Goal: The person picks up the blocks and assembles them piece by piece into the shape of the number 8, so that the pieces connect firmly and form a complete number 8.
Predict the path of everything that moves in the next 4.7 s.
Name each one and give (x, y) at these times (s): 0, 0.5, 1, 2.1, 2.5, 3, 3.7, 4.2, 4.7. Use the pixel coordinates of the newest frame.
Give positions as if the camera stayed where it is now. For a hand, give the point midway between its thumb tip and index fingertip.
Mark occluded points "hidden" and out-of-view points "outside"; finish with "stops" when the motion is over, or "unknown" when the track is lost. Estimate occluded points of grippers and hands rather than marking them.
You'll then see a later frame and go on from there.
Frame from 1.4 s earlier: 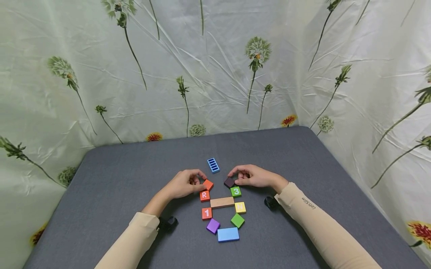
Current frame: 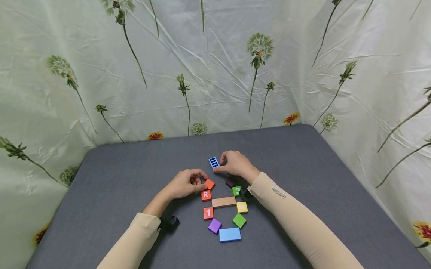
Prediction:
blue rectangular block with dark stripes: (214, 164) (214, 163) (218, 164) (219, 171) (218, 174) stops
right hand: (216, 169) (216, 169) (222, 168) (223, 172) (222, 175) stops

